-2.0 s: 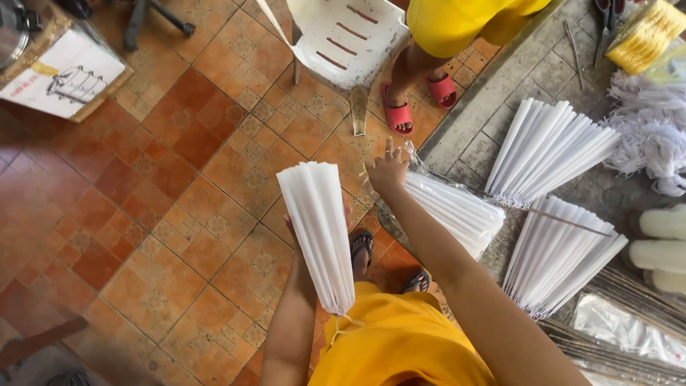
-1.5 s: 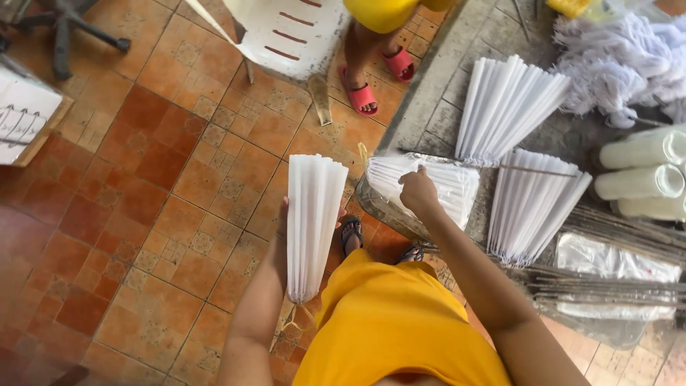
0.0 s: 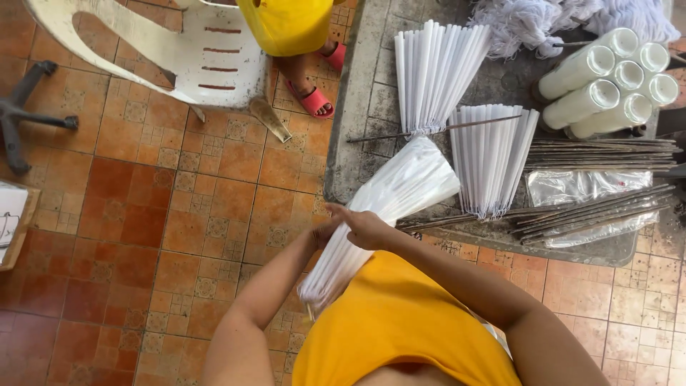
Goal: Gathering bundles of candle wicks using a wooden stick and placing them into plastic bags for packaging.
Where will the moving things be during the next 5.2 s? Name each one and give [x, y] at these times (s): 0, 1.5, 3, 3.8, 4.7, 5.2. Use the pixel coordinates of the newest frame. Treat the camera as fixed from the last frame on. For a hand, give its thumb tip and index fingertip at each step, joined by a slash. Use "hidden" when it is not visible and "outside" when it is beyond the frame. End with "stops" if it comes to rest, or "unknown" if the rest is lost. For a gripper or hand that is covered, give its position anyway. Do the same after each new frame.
tied bundle of white candles: [345, 252] [477, 186] [531, 214] [510, 194] [524, 204] [500, 179]
clear plastic bag with candles: [402, 184] [481, 183] [512, 201] [514, 190] [529, 200] [506, 178]
left hand: [365, 215]/[370, 219] [458, 181]/[445, 176] [512, 225]/[545, 184] [561, 179]/[550, 177] [552, 159]/[561, 156] [457, 177]/[463, 150]
right hand: [355, 234]/[329, 204] [519, 157]/[528, 171] [518, 162]/[525, 172] [527, 180]/[531, 169] [526, 214]/[533, 209] [541, 192]/[550, 186]

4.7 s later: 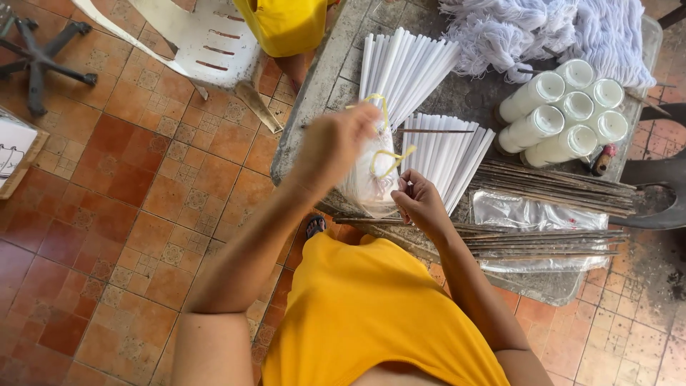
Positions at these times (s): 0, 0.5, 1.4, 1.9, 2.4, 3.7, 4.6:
tied bundle of white candles: [372, 177] [368, 157] [358, 166] [332, 135] [316, 120] [344, 144] [330, 157]
clear plastic bag with candles: [372, 172] [368, 154] [358, 166] [332, 135] [316, 120] [344, 144] [330, 157]
left hand: [374, 126]/[383, 124] [325, 145]/[333, 120] [330, 213]/[328, 148] [343, 117]/[322, 106] [298, 71]/[291, 79] [365, 126]/[363, 120] [295, 109]/[316, 98]
right hand: [394, 197]/[399, 193] [410, 177]/[418, 173] [365, 193]/[375, 152] [332, 119]/[337, 88] [333, 158]/[365, 127] [366, 141]/[367, 133] [358, 176]/[368, 137]

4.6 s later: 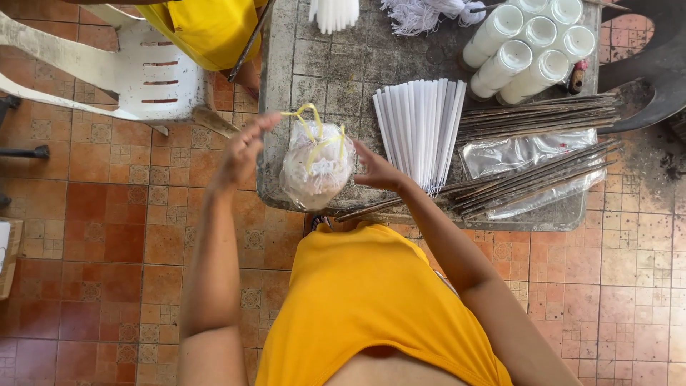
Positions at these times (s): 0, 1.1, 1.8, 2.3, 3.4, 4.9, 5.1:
tied bundle of white candles: [316, 169] [313, 168] [295, 162] [294, 155] [307, 171] [294, 168] [293, 165]
clear plastic bag with candles: [316, 169] [310, 168] [295, 162] [293, 155] [307, 171] [294, 168] [292, 168]
left hand: [267, 140]/[283, 120] [327, 187]/[302, 145] [295, 130]/[276, 134] [270, 142]/[263, 150] [265, 181]/[267, 180] [284, 225]/[280, 197] [265, 214]/[268, 211]
right hand: [351, 180]/[348, 137] [335, 192]/[340, 148] [308, 166]/[319, 152] [328, 173]/[333, 171] [291, 185]/[285, 158] [285, 226]/[275, 200] [286, 214]/[281, 198]

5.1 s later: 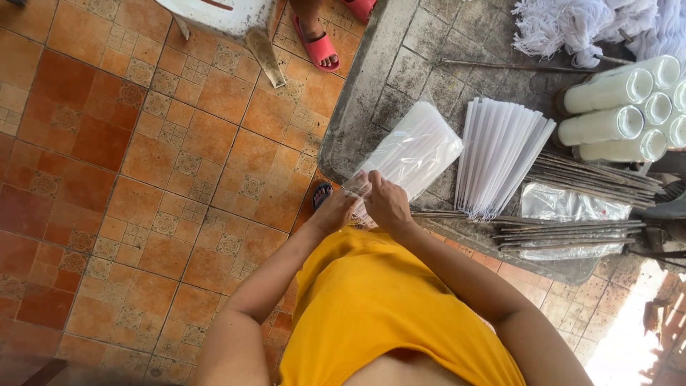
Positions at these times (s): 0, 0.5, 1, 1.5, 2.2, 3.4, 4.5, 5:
tied bundle of white candles: [407, 158] [409, 156] [410, 157] [404, 161] [404, 161] [389, 164] [385, 123] [385, 123]
clear plastic bag with candles: [405, 160] [407, 158] [407, 158] [402, 161] [402, 163] [389, 164] [384, 124] [384, 124]
wooden stick: [531, 68] [531, 68] [531, 68] [531, 68] [531, 68] [531, 68] [531, 68] [579, 66]
left hand: [364, 200]/[369, 198] [378, 156]/[387, 135] [407, 168]/[396, 150] [402, 163]/[391, 143] [401, 163]/[394, 148] [355, 213]/[361, 193] [487, 100]/[485, 92] [508, 78]/[515, 71]
right hand: [369, 200]/[372, 183] [358, 204]/[356, 192] [362, 208]/[360, 193] [425, 146]/[424, 124] [421, 148]/[419, 120] [424, 141]/[445, 113] [455, 201]/[435, 195] [575, 206]/[550, 201]

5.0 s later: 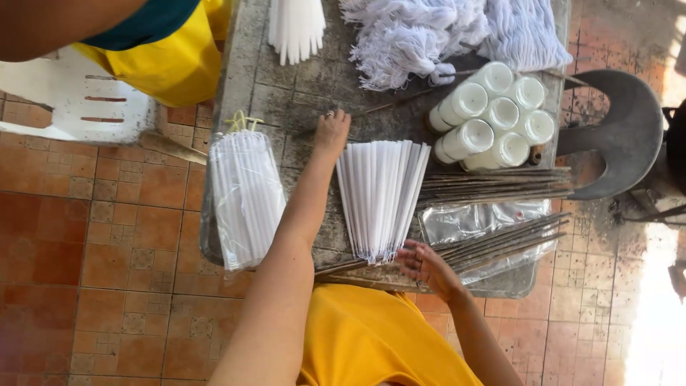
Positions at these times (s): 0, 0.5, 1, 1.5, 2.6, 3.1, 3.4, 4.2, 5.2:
wooden stick: [413, 94] [350, 133] [491, 255] [510, 244] hidden hidden hidden hidden hidden
wooden stick: hidden hidden hidden [381, 263] [381, 263] [378, 259] [396, 263] [425, 239] [373, 214]
wooden stick: hidden hidden hidden hidden hidden hidden [390, 294] [394, 286] [547, 305]
bunch of white candles: hidden hidden hidden [389, 201] [389, 201] [389, 201] [397, 212] [391, 265] [342, 244]
bunch of white candles: hidden hidden hidden hidden hidden hidden hidden [463, 344] [504, 341]
left hand: [341, 129]/[345, 120] [326, 185]/[323, 179] [453, 290]/[451, 283] [465, 292]/[479, 268] [426, 291]/[438, 276] [370, 277]/[364, 272] [388, 287]/[382, 280] [403, 317]/[399, 311] [331, 332]/[335, 313]
right hand: [419, 247]/[407, 242] [444, 281]/[441, 276] [512, 300]/[512, 294] [503, 271]/[509, 268] [489, 290]/[493, 261] [419, 269]/[421, 263] [415, 273]/[414, 264] [417, 275]/[420, 270] [548, 279]/[549, 270]

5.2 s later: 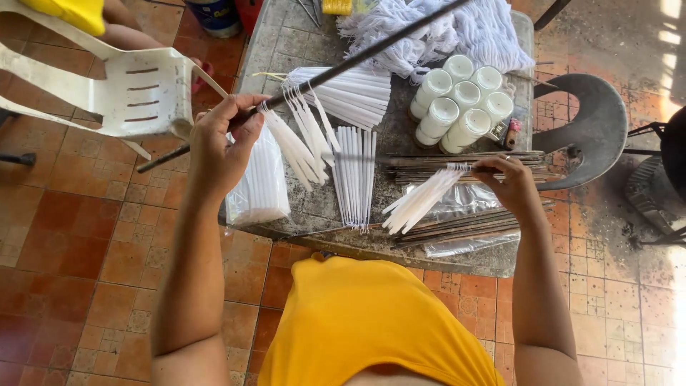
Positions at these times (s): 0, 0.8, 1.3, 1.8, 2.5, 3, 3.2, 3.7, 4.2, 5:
wooden stick: [311, 83] [329, 155] [314, 146] [308, 148] [374, 152] [426, 170] [427, 180] [390, 167] [356, 166] [397, 193]
wooden stick: [450, 163] [436, 102] [446, 72] [443, 93] [440, 131] [508, 198] [525, 217] [484, 222] hidden hidden
wooden stick: [338, 228] [338, 228] [338, 228] [338, 228] [338, 228] [338, 228] [338, 228] [338, 228] [379, 213] [383, 84]
bunch of white candles: [300, 137] [295, 188] [303, 174] [306, 177] [338, 178] [384, 198] [382, 203] [375, 187] [328, 195] [323, 228]
bunch of white candles: [421, 200] [430, 135] [440, 119] [444, 132] [419, 168] [413, 195] [411, 201] [402, 186] [345, 188] [331, 226]
bunch of white candles: [355, 177] [355, 177] [355, 177] [355, 177] [355, 177] [355, 177] [355, 177] [355, 177] [355, 177] [387, 123]
left hand: [261, 116]/[265, 104] [287, 159]/[274, 153] [298, 157]/[284, 156] [298, 156]/[283, 156] [348, 161]/[348, 162] [385, 178]/[379, 177] [402, 182]/[395, 179] [372, 178]/[365, 178] [331, 176]/[322, 175] [301, 204]/[304, 191]
right hand: [472, 174]/[470, 165] [478, 123]/[478, 114] [500, 86]/[504, 83] [497, 103]/[500, 97] [454, 140]/[447, 137] [545, 208]/[544, 203] [535, 229]/[533, 226] [493, 222]/[487, 214] [377, 232]/[375, 223] [419, 100]/[421, 93]

